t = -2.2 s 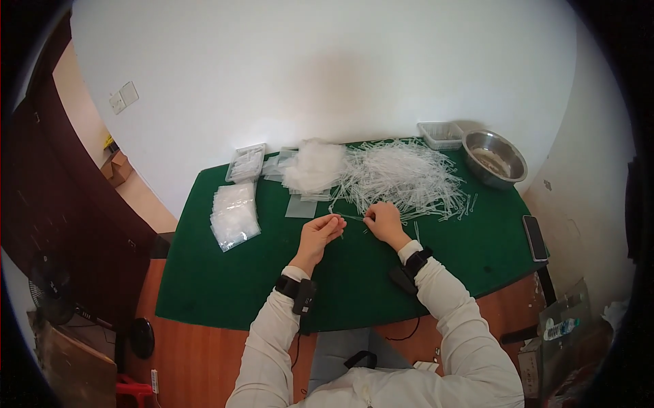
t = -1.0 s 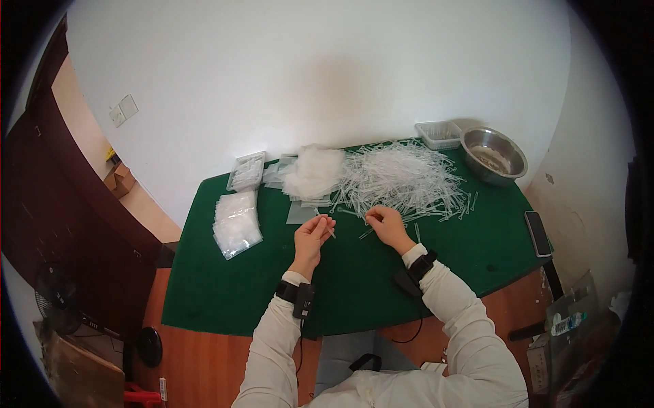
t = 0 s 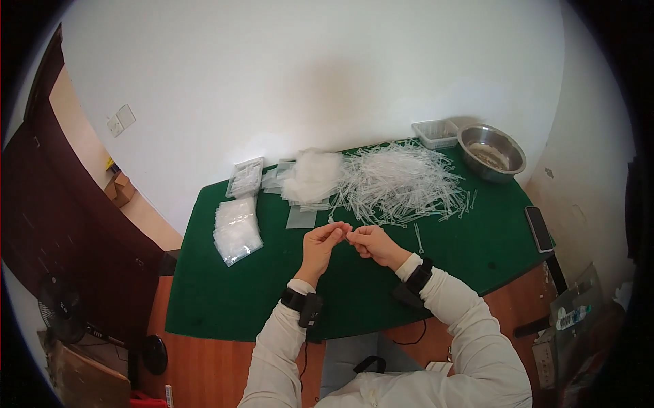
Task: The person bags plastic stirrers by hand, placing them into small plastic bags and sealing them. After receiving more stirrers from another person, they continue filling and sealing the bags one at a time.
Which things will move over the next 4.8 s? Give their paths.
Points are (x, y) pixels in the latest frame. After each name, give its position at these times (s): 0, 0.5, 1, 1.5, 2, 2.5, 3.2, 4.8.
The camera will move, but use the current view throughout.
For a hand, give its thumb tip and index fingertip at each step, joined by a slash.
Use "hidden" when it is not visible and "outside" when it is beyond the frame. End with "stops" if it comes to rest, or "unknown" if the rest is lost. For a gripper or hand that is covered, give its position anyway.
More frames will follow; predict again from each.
bunch of clear plastic stirrers: (340, 231) (330, 225) (327, 227) (335, 231) (337, 232) (341, 230) (341, 230) hidden
clear plastic stirrer: hidden hidden (368, 234) (365, 225) (361, 228) (347, 226) hidden hidden
left hand: (338, 230)/(343, 224) (330, 226)/(333, 221) (323, 223)/(326, 218) (332, 227)/(337, 224) (334, 228)/(339, 226) stops
right hand: (349, 233)/(353, 242) (360, 222)/(364, 227) (375, 228)/(377, 227) (371, 222)/(371, 219) (365, 220)/(365, 212) (363, 219)/(362, 221) (349, 235)/(352, 240) (369, 230)/(370, 228)

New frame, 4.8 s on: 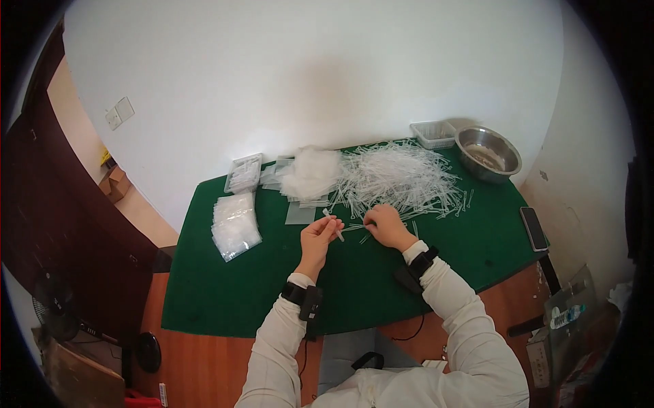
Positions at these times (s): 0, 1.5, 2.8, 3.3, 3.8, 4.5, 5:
bunch of clear plastic stirrers: hidden (340, 227) (352, 237) (353, 238) (351, 236) (340, 232) (329, 224)
right hand: (367, 227)/(368, 225) (352, 227)/(354, 229) (353, 229)/(353, 228) (354, 227)/(353, 228) (354, 226)/(353, 227) (368, 223)/(370, 221) (369, 225)/(373, 223)

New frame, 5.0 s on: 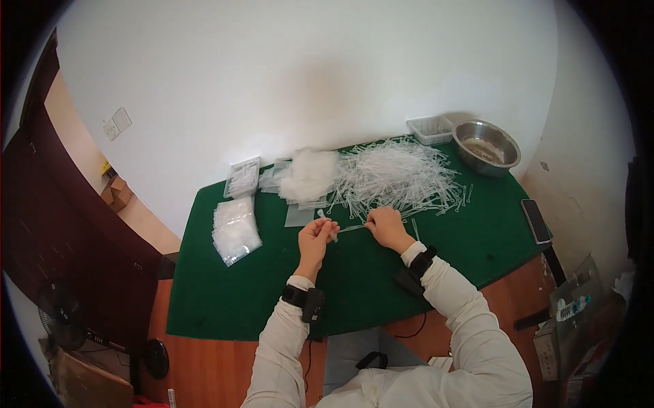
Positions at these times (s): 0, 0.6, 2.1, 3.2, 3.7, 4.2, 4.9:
bunch of clear plastic stirrers: (328, 225) (347, 245) (320, 224) (334, 225) (336, 226) (345, 235) (331, 225)
left hand: (328, 223)/(331, 220) (348, 240)/(351, 240) (319, 220)/(322, 217) (330, 224)/(337, 220) (334, 227)/(338, 221) (346, 235)/(348, 231) (332, 224)/(335, 221)
right hand: (368, 225)/(372, 222) (356, 235)/(356, 230) (358, 228)/(361, 226) (348, 231)/(350, 234) (347, 233)/(347, 235) (374, 210)/(379, 208) (370, 218)/(375, 218)

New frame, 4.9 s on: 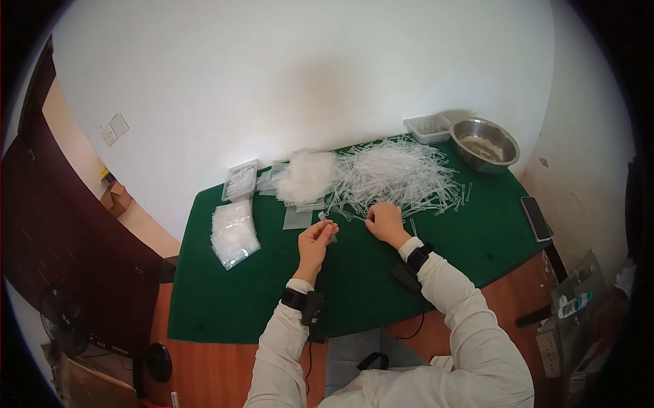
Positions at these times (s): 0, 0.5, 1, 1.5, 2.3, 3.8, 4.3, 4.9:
bunch of clear plastic stirrers: (329, 226) (314, 224) (346, 241) (351, 243) (351, 239) (350, 240) (342, 237) (336, 234)
clear plastic stirrer: (361, 219) (352, 229) (356, 242) (354, 241) hidden hidden hidden hidden
clear plastic stirrer: hidden hidden (396, 224) (396, 224) (396, 224) (396, 224) (386, 229) (369, 221)
left hand: (329, 226)/(332, 222) (315, 222)/(318, 218) (345, 239)/(350, 238) (350, 242)/(356, 240) (354, 241)/(358, 236) (350, 240)/(356, 235) (345, 238)/(347, 234) (336, 231)/(341, 229)
right hand: (368, 219)/(373, 219) (364, 215)/(361, 215) (356, 224)/(352, 224) (354, 223)/(351, 219) (350, 230)/(350, 220) (350, 230)/(348, 222) (390, 219)/(390, 216) (377, 226)/(376, 225)

